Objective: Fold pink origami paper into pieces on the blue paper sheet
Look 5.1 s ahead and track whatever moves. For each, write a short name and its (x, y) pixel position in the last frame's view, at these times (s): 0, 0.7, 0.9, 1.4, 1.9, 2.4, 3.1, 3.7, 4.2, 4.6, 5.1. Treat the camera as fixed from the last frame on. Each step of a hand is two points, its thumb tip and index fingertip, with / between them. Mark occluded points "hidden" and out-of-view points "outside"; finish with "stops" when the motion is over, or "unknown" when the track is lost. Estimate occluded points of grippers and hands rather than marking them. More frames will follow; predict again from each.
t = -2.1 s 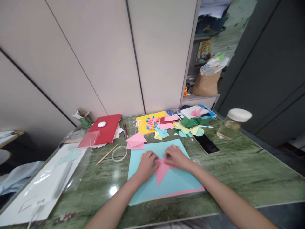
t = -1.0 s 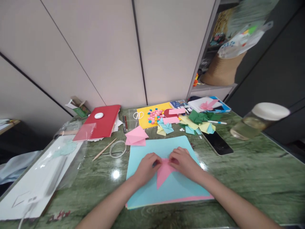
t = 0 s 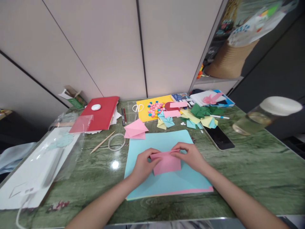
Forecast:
pink origami paper square: (167, 163) (169, 172) (169, 177) (168, 178) (167, 174) (167, 181) (173, 168) (169, 180) (165, 176) (163, 172) (167, 184)
left hand: (160, 159)/(160, 155) (164, 162)/(163, 161) (164, 160)/(163, 163) (164, 161)/(163, 165) (162, 159)/(160, 163) (163, 163)/(163, 164) (153, 156)/(153, 156) (162, 163)/(163, 165) (160, 162)/(162, 163) (158, 158)/(158, 160) (162, 164)/(165, 163)
right hand: (171, 153)/(172, 154) (170, 155)/(170, 158) (169, 159)/(169, 161) (174, 160)/(173, 161) (178, 152)/(178, 153) (168, 162)/(169, 164) (175, 152)/(177, 154) (170, 160)/(168, 161) (175, 160)/(174, 162) (178, 152)/(177, 154) (167, 163)/(169, 165)

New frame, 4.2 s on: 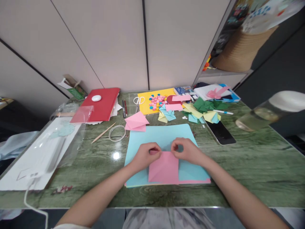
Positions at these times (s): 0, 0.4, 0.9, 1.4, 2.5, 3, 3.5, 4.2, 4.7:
pink origami paper square: (164, 167) (163, 163) (166, 174) (168, 168) (168, 165) (168, 168) (164, 160) (163, 175) (167, 168)
right hand: (175, 152)/(173, 154) (178, 145)/(177, 147) (167, 155)/(168, 157) (168, 152)/(170, 155) (170, 149)/(169, 148) (170, 153)/(170, 155) (182, 142)/(181, 144) (165, 157)/(167, 160) (171, 151)/(172, 153)

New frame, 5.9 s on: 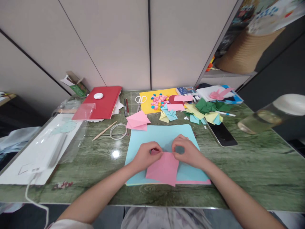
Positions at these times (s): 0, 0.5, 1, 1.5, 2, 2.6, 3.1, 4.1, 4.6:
pink origami paper square: (163, 169) (164, 165) (169, 169) (176, 157) (171, 174) (162, 160) (167, 171) (165, 163) (165, 173)
left hand: (160, 153)/(161, 155) (161, 152)/(160, 152) (159, 155)/(161, 156) (155, 143)/(155, 143) (165, 158)/(165, 159) (159, 147)/(158, 149) (165, 155)/(164, 158) (161, 149)/(159, 151) (160, 158)/(162, 158)
right hand: (176, 152)/(176, 154) (172, 150)/(171, 152) (174, 153)/(172, 156) (182, 144)/(182, 146) (171, 155)/(169, 156) (182, 144)/(182, 146) (170, 154)/(169, 155) (175, 148)/(175, 149) (173, 156)/(172, 158)

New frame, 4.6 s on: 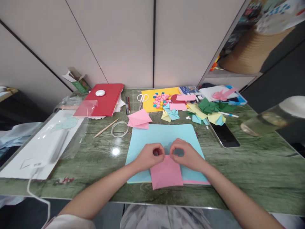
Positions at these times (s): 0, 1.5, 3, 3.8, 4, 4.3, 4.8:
pink origami paper square: (166, 172) (173, 159) (174, 167) (164, 172) stops
left hand: (162, 157)/(163, 157) (155, 147)/(156, 148) (161, 148)/(168, 148) (167, 155)/(166, 158) (167, 155)/(167, 158) stops
right hand: (174, 155)/(173, 157) (182, 146)/(184, 148) (174, 149)/(172, 152) (171, 153)/(170, 155) (170, 154)/(170, 156) stops

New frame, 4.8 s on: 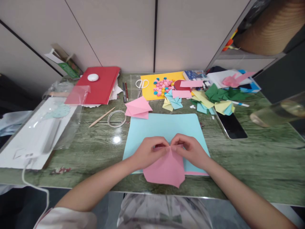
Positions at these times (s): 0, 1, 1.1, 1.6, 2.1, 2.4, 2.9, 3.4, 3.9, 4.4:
pink origami paper square: (163, 167) (163, 152) (162, 152) (163, 143) (163, 140) (162, 138) (164, 133) (165, 138) (162, 135) (161, 133)
narrow pink paper strip: (179, 166) (180, 150) (180, 149) (180, 141) (183, 139) (180, 138) (184, 132) (183, 134) stops
left hand: (168, 149)/(170, 152) (162, 139)/(153, 143) (162, 139)/(153, 143) (161, 138)/(158, 133) (158, 134)/(155, 129) (158, 133)/(155, 127) (152, 127)/(154, 124) (158, 134)/(161, 131) (158, 134)/(159, 131) (159, 136)/(159, 127)
right hand: (172, 148)/(173, 149) (176, 134)/(177, 135) (176, 133)/(177, 135) (182, 129)/(183, 132) (185, 125)/(187, 129) (185, 128)/(185, 130) (187, 125)/(188, 129) (184, 126)/(188, 130) stops

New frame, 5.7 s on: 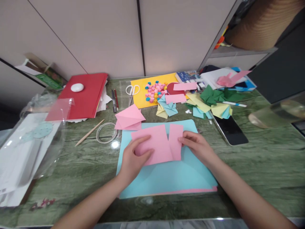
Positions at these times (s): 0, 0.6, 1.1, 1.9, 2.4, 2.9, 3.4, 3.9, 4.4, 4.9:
pink origami paper square: (152, 145) (152, 142) (151, 141) (152, 138) (150, 137) (149, 135) (148, 135) (148, 135) (153, 139) (163, 152)
narrow pink paper strip: (176, 141) (175, 138) (175, 138) (175, 133) (175, 131) (176, 129) (176, 128) (176, 128) (176, 132) (228, 114)
left hand: (151, 149)/(149, 138) (152, 149)/(152, 143) (151, 148)/(151, 143) (155, 152)/(155, 143) (154, 151)/(152, 140) (153, 150)/(152, 139) (153, 149)/(151, 138) (153, 149)/(151, 138) (155, 154)/(155, 142) (161, 166)/(165, 154)
right hand: (179, 139)/(183, 143) (178, 141)/(180, 146) (179, 140)/(181, 146) (180, 136)/(181, 140) (181, 135)/(181, 139) (178, 140)/(177, 141) (178, 139)/(178, 139) (179, 139)/(178, 140) (183, 139)/(185, 143) (199, 122)/(194, 117)

